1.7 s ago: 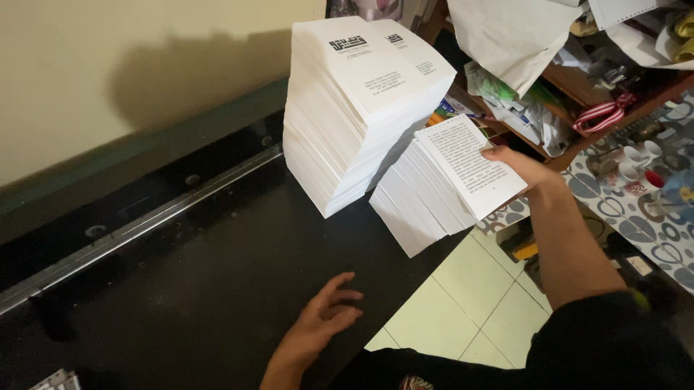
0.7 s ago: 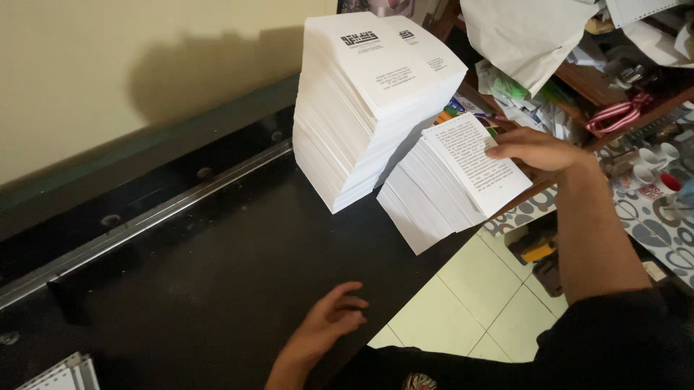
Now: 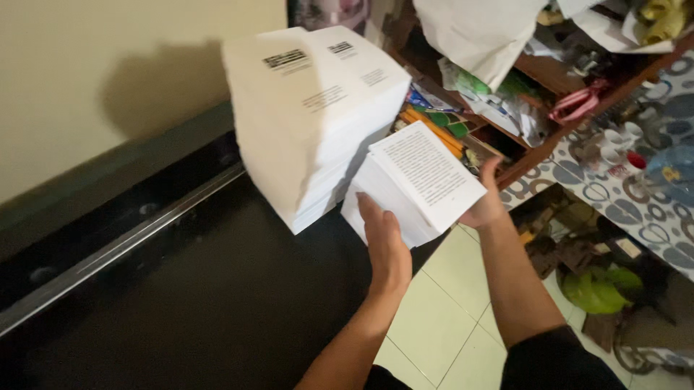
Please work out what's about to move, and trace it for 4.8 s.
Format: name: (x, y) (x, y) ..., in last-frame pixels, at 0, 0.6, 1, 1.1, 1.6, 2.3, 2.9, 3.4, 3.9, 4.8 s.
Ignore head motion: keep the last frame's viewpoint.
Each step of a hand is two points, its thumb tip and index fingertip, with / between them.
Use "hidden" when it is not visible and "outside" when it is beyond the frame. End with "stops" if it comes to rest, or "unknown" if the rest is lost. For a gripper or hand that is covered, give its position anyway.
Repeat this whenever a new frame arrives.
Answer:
left hand: (390, 218)/(364, 203) (383, 203)/(356, 186) (385, 202)/(355, 181) (386, 198)/(356, 179) (372, 236)/(357, 215) outside outside outside outside outside
right hand: (506, 165)/(430, 168) (471, 164)/(415, 181) (473, 158)/(415, 175) (476, 154)/(414, 173) (480, 153)/(443, 157) outside outside outside (158, 376)/(115, 320) outside/(110, 346)

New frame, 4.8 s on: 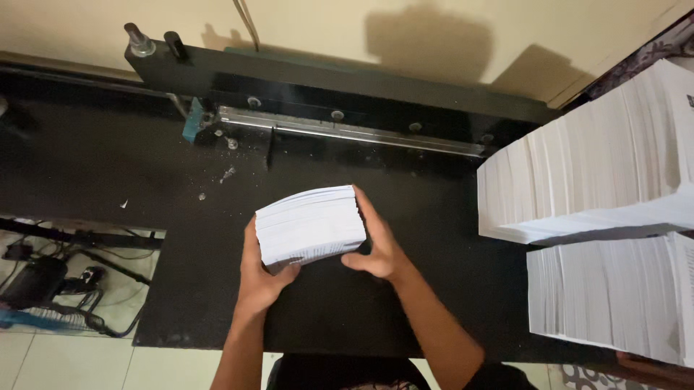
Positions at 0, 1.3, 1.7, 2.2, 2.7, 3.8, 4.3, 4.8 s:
thick bundle of punched pages: (310, 226) (340, 225) (342, 222) (340, 225) (342, 224) (375, 230) (369, 235) (361, 236)
left hand: (298, 273)/(264, 218) (346, 263)/(311, 197) (348, 261)/(304, 195) (341, 265)/(307, 199) (338, 264)/(314, 202) (363, 266)/(370, 210) (349, 275)/(366, 214) (326, 266)/(333, 210)
right hand: (341, 266)/(354, 195) (347, 266)/(360, 219) (358, 272)/(381, 202) (358, 276)/(381, 197) (349, 269)/(366, 164) (372, 279)/(423, 198) (354, 288)/(390, 207) (373, 269)/(378, 220)

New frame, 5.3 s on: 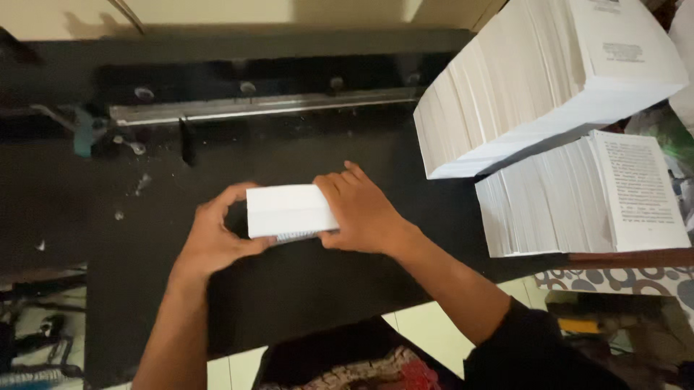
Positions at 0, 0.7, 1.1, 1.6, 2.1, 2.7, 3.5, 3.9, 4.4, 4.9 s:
thick bundle of punched pages: (300, 211) (300, 211) (320, 212) (311, 208) (390, 228) (601, 369) outside outside (691, 171) (693, 187)
left hand: (272, 247)/(261, 195) (331, 255)/(335, 193) (388, 230)/(331, 123) (329, 265)/(329, 171) (352, 254)/(392, 221) outside (626, 277)/(583, 209) (621, 257)/(599, 221) (622, 255)/(618, 233) (635, 259)/(617, 230)
right hand: (319, 240)/(316, 188) (319, 256)/(324, 210) (324, 244)/(325, 206) (320, 251)/(327, 198) (430, 273)/(401, 220) (530, 361)/(502, 335) outside outside outside/(691, 170) outside/(690, 180)

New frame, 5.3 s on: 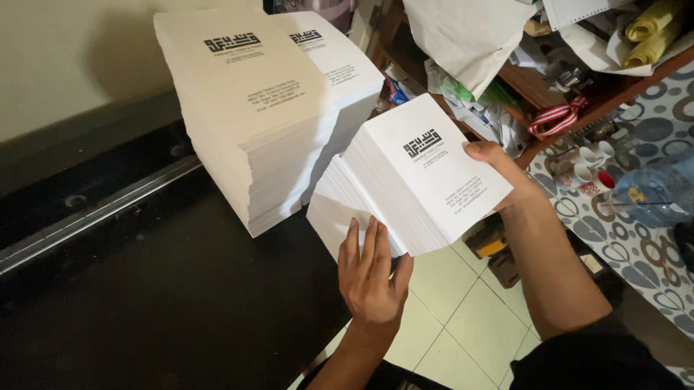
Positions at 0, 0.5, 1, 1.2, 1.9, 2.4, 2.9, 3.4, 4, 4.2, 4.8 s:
left hand: (409, 255)/(384, 234) (399, 248)/(384, 233) (442, 256)/(389, 214) (428, 243)/(389, 209) (429, 246)/(388, 208) (455, 255)/(430, 211) (452, 253)/(426, 211) (437, 256)/(368, 204) (429, 251)/(361, 209) stops
right hand: (467, 156)/(430, 166) (464, 157)/(435, 168) (459, 160)/(447, 180) (450, 163)/(448, 181) (459, 169)/(438, 138) (458, 167)/(443, 131) (507, 155)/(444, 132) (437, 236)/(435, 208) (435, 231)/(438, 207) (436, 232)/(438, 206) (432, 236)/(440, 198)

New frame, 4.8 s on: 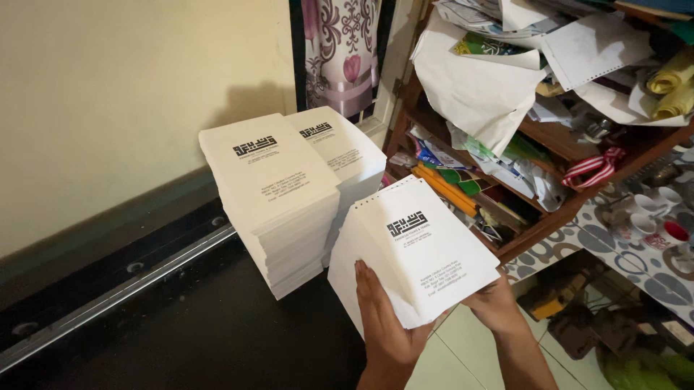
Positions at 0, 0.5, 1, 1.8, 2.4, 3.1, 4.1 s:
thick bundle of punched pages: (423, 247) (426, 247) (449, 232) stops
thin booklet with logo cover: (267, 169) (267, 169) (267, 169) (247, 173) (232, 179) (144, 195) outside
left hand: (438, 316)/(366, 278) (441, 323)/(367, 277) (286, 323)/(246, 282) (207, 198)/(203, 180) (210, 197)/(200, 174) (113, 241)/(112, 193) outside
right hand: (449, 302)/(455, 262) (462, 303)/(461, 263) (555, 213)/(527, 221) (279, 182)/(305, 165) (258, 182)/(268, 181) (275, 156)/(280, 159) outside/(142, 388)

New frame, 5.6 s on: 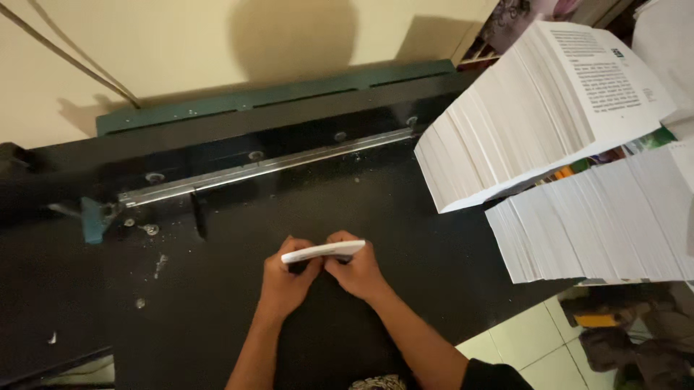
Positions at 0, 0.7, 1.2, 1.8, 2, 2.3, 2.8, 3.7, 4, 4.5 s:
thin booklet with logo cover: (323, 252) (262, 232) (229, 224) (228, 211) (227, 210) (227, 212) (226, 212) (237, 298) (219, 333) (168, 331)
left hand: (320, 265)/(315, 261) (261, 244)/(250, 242) (205, 290)/(187, 271) (212, 291)/(187, 269) (212, 290)/(186, 268) (214, 290)/(187, 267) (212, 290)/(185, 269) (199, 354)/(245, 295) outside/(225, 286) (222, 339)/(163, 337)
right hand: (327, 264)/(325, 259) (294, 258)/(298, 229) (255, 251)/(262, 225) (249, 234)/(257, 207) (249, 234)/(256, 207) (249, 234)/(255, 208) (249, 234)/(254, 207) (291, 322)/(294, 268) (285, 336)/(282, 286) (379, 268)/(374, 260)

